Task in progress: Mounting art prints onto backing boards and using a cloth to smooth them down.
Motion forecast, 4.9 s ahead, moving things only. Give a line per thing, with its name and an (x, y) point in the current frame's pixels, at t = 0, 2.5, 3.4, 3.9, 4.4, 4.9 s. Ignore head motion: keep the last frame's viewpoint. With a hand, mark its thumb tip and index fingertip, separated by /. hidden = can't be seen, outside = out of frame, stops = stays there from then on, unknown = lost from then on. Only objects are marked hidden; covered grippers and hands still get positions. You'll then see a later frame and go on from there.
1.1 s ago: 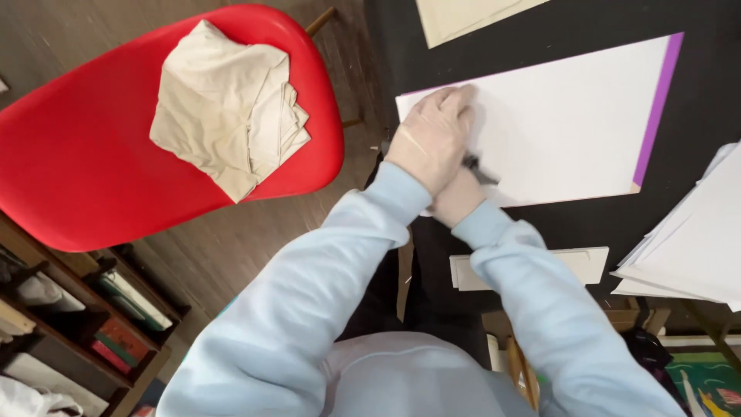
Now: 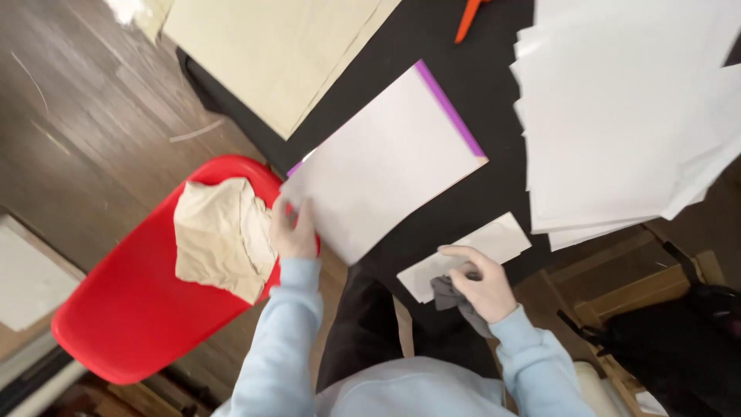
dark grey cloth: (456, 294) (428, 300) (375, 251) (433, 280) (468, 75) (532, 64)
beige paper sheets: (278, 46) (278, 46) outside (353, 116) (395, 138) (408, 118)
left hand: (308, 201)/(294, 193) outside outside (269, 94)/(282, 69) (336, 103)/(342, 86) (341, 83)/(345, 61)
right hand: (451, 268)/(443, 249) (434, 281)/(442, 268) (394, 222)/(402, 207) (462, 246)/(447, 239) (465, 26)/(481, 41) (571, 4)/(551, 19)

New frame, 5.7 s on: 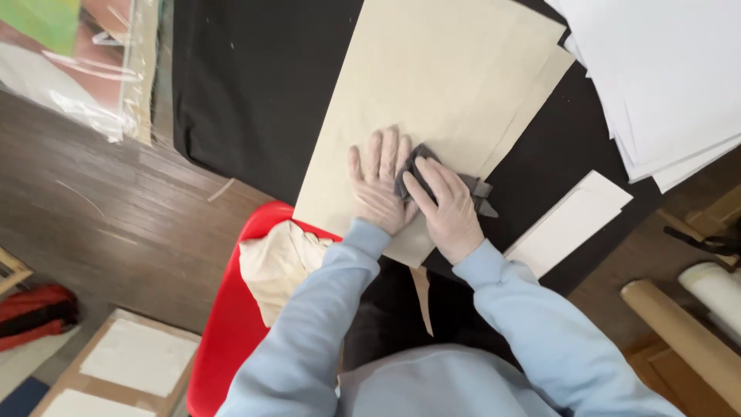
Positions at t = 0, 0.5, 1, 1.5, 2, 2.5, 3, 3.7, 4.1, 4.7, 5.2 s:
dark grey cloth: (440, 180) (517, 73) (457, 126) (443, 146) (441, 42) (393, 1) (424, 72) (407, 173) (383, 249) (417, 251) (415, 214)
left hand: (425, 188)/(403, 134) (435, 192)/(409, 136) (436, 195)/(403, 140) (437, 196)/(403, 139) (435, 191)/(404, 134) (435, 196)/(404, 138) (506, 108)/(476, 50) (458, 110)/(477, 57) (449, 118)/(476, 60) (443, 121)/(476, 64) (405, 151)/(407, 95)
right hand: (424, 190)/(409, 167) (498, 79)/(494, 51) (438, 145)/(418, 122) (432, 162)/(413, 139) (432, 67)/(412, 47) (394, 41)/(355, 23) (408, 122)/(396, 74) (381, 202)/(379, 184) (366, 272)/(347, 264) (416, 273)/(391, 269) (405, 237)/(383, 216)

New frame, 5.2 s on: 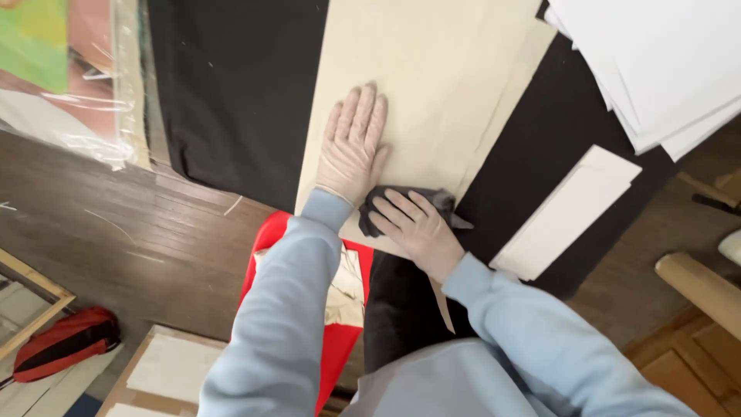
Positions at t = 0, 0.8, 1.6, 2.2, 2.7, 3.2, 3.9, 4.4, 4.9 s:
dark grey cloth: (405, 210) (438, 177) (437, 129) (412, 68) (388, 87) (407, 80) (377, 227) (401, 238) (440, 179)
left hand: (389, 147)/(381, 91) (406, 179)/(383, 132) (423, 189)/(394, 151) (422, 187)/(394, 142) (420, 189)/(390, 143) (477, 107)/(458, 39) (448, 123)/(461, 52) (446, 121)/(464, 50) (394, 153)/(376, 105)
right hand: (398, 234)/(373, 214) (438, 192)/(420, 171) (408, 169)/(396, 135) (397, 100)/(366, 86) (383, 112)/(353, 113) (389, 134)/(380, 91) (336, 263)/(321, 254) (397, 263)/(386, 260) (434, 206)/(417, 186)

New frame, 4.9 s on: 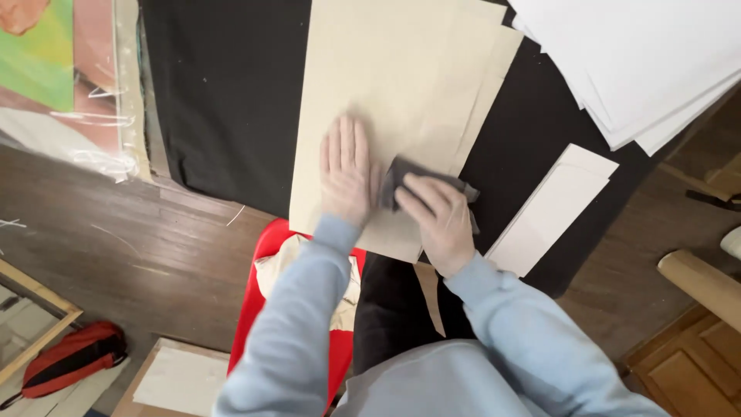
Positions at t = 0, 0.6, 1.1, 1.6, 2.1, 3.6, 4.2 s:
dark grey cloth: (424, 188) (511, 56) (531, 166) (529, 179) stops
purple hand print on board: hidden hidden hidden (409, 152) (409, 152) (385, 258) outside
beige paper sheets: (394, 122) (394, 122) (392, 127) (360, 127) (201, 53) (182, 63) (182, 63)
left hand: (381, 164)/(361, 119) (393, 181)/(366, 137) (339, 171)/(282, 138) (267, 164)/(254, 142) (116, 80)/(71, 47) (302, 284)/(285, 247) (215, 395)/(173, 355)
right hand: (417, 213)/(400, 194) (501, 100)/(499, 60) (487, 194)/(515, 153) (465, 209)/(467, 191) (456, 206)/(465, 186) (484, 306)/(485, 264) outside/(563, 368)

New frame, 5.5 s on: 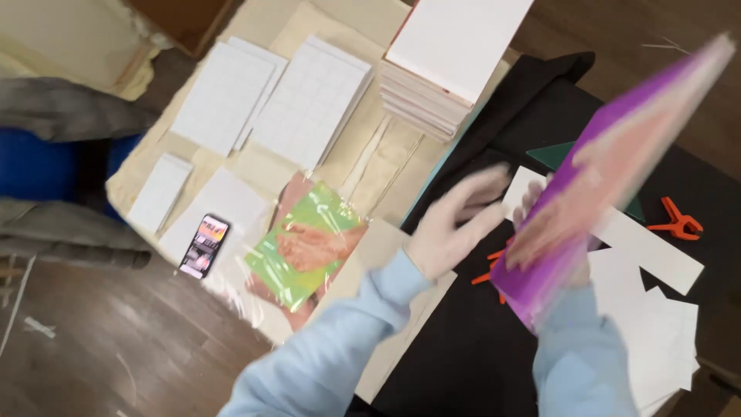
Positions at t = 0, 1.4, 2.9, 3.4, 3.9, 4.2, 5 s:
backing board with green grid: (310, 102) (310, 102) (434, 363) (465, 391) outside outside outside
left hand: (499, 213)/(500, 171) (354, 35)/(348, 36) outside/(407, 400) outside outside outside outside
right hand: (576, 201)/(553, 180) (516, 50)/(529, 34) outside outside outside outside outside

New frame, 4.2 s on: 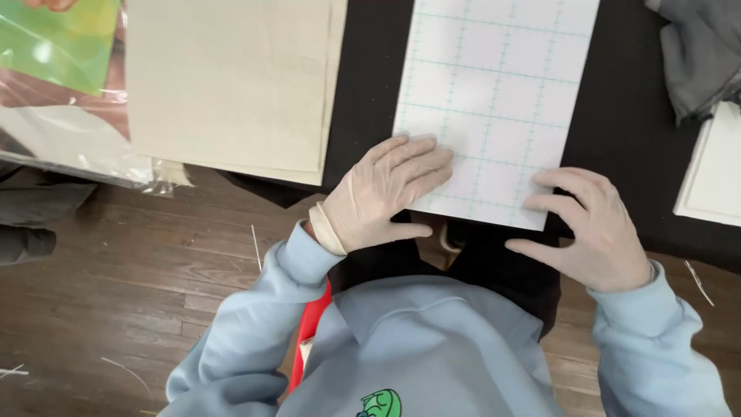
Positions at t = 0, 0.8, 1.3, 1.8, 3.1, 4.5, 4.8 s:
left hand: (425, 236)/(446, 169) (407, 222)/(444, 158) (390, 216)/(418, 155) (395, 215)/(422, 158) (397, 215)/(423, 161) (453, 216)/(440, 160) (452, 212)/(440, 161)
right hand: (515, 245)/(533, 202) (522, 235)/(528, 202) (524, 231)/(529, 207) (532, 233)/(531, 214) (536, 231)/(542, 225) (544, 218)/(551, 216) (524, 230)/(528, 211)

